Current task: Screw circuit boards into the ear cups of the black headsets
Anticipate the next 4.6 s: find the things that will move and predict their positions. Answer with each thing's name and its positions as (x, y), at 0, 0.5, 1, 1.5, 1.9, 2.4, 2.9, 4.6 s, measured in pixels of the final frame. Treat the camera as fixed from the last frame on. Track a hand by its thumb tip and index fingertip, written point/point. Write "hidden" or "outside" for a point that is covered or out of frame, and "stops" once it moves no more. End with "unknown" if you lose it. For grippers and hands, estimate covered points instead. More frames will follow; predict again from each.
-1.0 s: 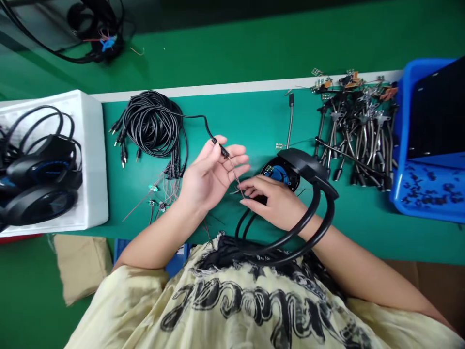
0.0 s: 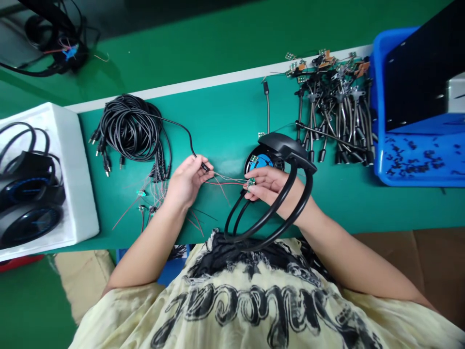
black headset with blue inner ear cup: (276, 173) (275, 167) (273, 167) (272, 167) (273, 167) (265, 170) (260, 172) (250, 168)
coiled black cable with circuit board: (138, 128) (142, 123) (156, 118) (155, 119) (155, 119) (157, 119) (166, 120) (164, 111)
left hand: (204, 157)/(206, 162) (239, 191)/(240, 184) (260, 200)/(267, 185) (234, 171)/(237, 163) (260, 199)/(266, 186) (275, 175)/(266, 171) (272, 172)/(267, 165) (268, 169)/(267, 163)
right hand: (248, 188)/(246, 178) (258, 186)/(254, 176) (268, 191)/(269, 189) (268, 187)/(272, 191) (267, 190)/(266, 182) (280, 172)/(274, 152) (280, 175)/(271, 165) unknown

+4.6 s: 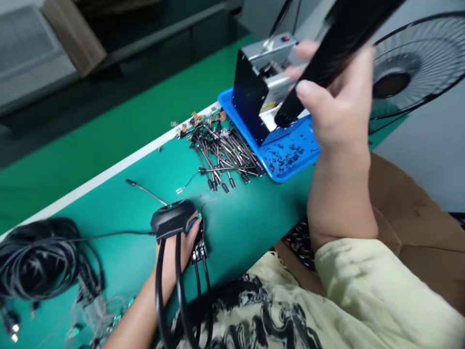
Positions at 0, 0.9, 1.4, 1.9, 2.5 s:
coiled black cable with circuit board: (44, 257) (40, 267) (34, 271) (41, 268) (36, 271)
black electric screwdriver: (338, 44) (352, 66) (355, 75) (206, 153) (198, 153)
right hand: (301, 81)/(315, 26) (337, 55)/(394, 4) (319, 84)/(347, 47) (171, 215)/(172, 176) (174, 215)/(174, 183)

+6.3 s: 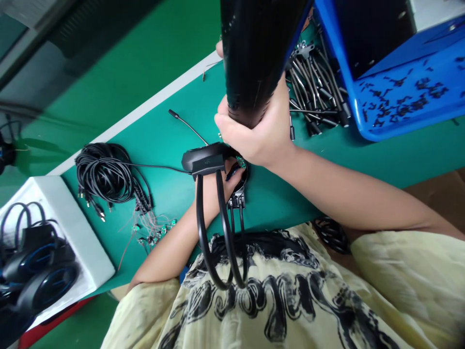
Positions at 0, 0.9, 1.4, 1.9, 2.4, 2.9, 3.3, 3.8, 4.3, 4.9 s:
black headset with blue inner ear cup: (214, 182) (213, 178) (228, 179) (226, 179) (227, 184) (225, 183) (227, 177) (223, 167) stops
coiled black cable with circuit board: (109, 173) (106, 176) (100, 177) (96, 177) (92, 183) (114, 196) (122, 195) (138, 173) (141, 174) (138, 177)
black electric screwdriver: (258, 48) (247, 49) outside stops
left hand: (244, 170)/(235, 161) (243, 168)/(231, 166) (241, 171)/(234, 165) (241, 174)/(233, 169) (192, 185)/(192, 176) (211, 192)/(218, 187) (220, 177)/(223, 159) (227, 176)/(220, 140) (226, 176)/(219, 145) (224, 177)/(216, 140)
right hand: (215, 109)/(232, 44) (210, 125)/(216, 81) (264, 168)/(254, 117) (252, 187)/(246, 151) (241, 185)/(228, 173) (234, 198)/(231, 193) (235, 180)/(237, 182) (224, 143)/(228, 146) unknown

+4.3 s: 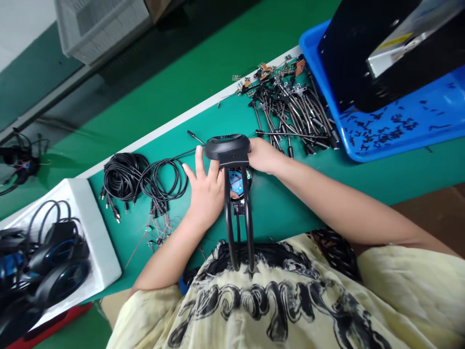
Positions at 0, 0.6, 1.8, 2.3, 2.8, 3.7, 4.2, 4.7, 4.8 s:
black headset with blue inner ear cup: (234, 174) (234, 176) (124, 79) (132, 74) stops
black headset with blue inner ear cup: (60, 260) (60, 260) (60, 260) (59, 266) (12, 250) (227, 196) (225, 198) (224, 193) (224, 192)
coiled black cable with circuit board: (164, 178) (163, 179) hidden hidden hidden (116, 87) stops
small circuit board with thin wire: (233, 151) (233, 151) (233, 151) (233, 151) (233, 151) (233, 151) (234, 157) (246, 178) (248, 183)
left hand: (234, 185)/(230, 158) (233, 185)/(228, 154) (67, 80)/(79, 72) (46, 271)/(33, 270) (4, 291)/(22, 253) (227, 233)/(229, 233) (203, 221)/(215, 205) (230, 169)/(235, 176) (231, 168)/(235, 175)

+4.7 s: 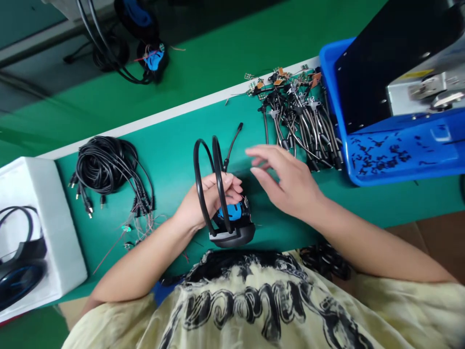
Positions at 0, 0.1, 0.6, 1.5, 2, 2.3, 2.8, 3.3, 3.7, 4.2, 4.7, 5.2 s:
black headset with blue inner ear cup: (227, 204) (227, 203) (227, 205) (225, 201) (225, 205) (223, 205) (220, 207) (214, 204) (211, 198) (212, 202) (210, 204) (218, 201)
small circuit board with thin wire: (247, 187) (249, 193) (254, 190) (244, 195) (243, 210) (242, 210) (241, 210) (236, 210) (233, 210) (233, 207) (232, 203) hidden
left hand: (236, 178)/(239, 185) (239, 177)/(239, 184) (253, 193)/(255, 171) (243, 203)/(245, 196) (242, 216)/(245, 211) (245, 217)/(246, 213) (242, 215)/(244, 212) (237, 210)/(239, 210) (232, 210)/(240, 212) (233, 212)/(240, 211) (236, 210)/(236, 209) (242, 214)/(239, 212)
right hand: (254, 170)/(241, 158) (253, 189)/(246, 181) (263, 195)/(256, 196) (249, 204)/(250, 201) (253, 210)/(251, 205) stops

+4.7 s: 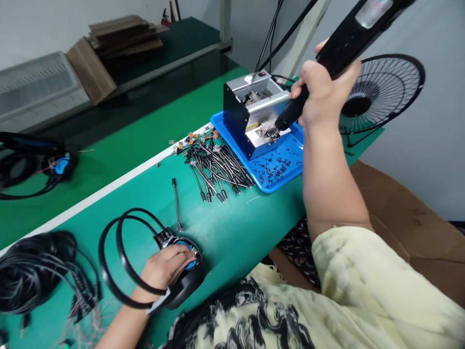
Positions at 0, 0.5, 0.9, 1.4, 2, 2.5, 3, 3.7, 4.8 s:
black headset with blue inner ear cup: (161, 264) (167, 257) (173, 259) (176, 257) (177, 255) (176, 256) (177, 255) (174, 261) (172, 259)
black electric screwdriver: (338, 53) (308, 112) (212, 208) (206, 213) (204, 218) (199, 229) (209, 230) hidden hidden
flexible microphone boom: (177, 204) (177, 204) (177, 204) (177, 204) (177, 204) (177, 204) (177, 204) (178, 196) (254, 250)
left hand: (190, 258)/(193, 256) (194, 260)/(194, 258) (193, 264)/(195, 259) (191, 264)/(196, 256) (191, 265)/(196, 256) (188, 263)/(196, 254) (192, 263)/(195, 257) (196, 259)/(187, 265) (193, 274)/(197, 252)
right hand: (303, 68)/(319, 58) (281, 120)/(294, 108) (167, 254)/(178, 228) (168, 256)/(177, 233) (167, 260)/(173, 238) (163, 271)/(175, 256) (168, 265)/(174, 249) (195, 223)/(180, 223) (249, 266)/(223, 265)

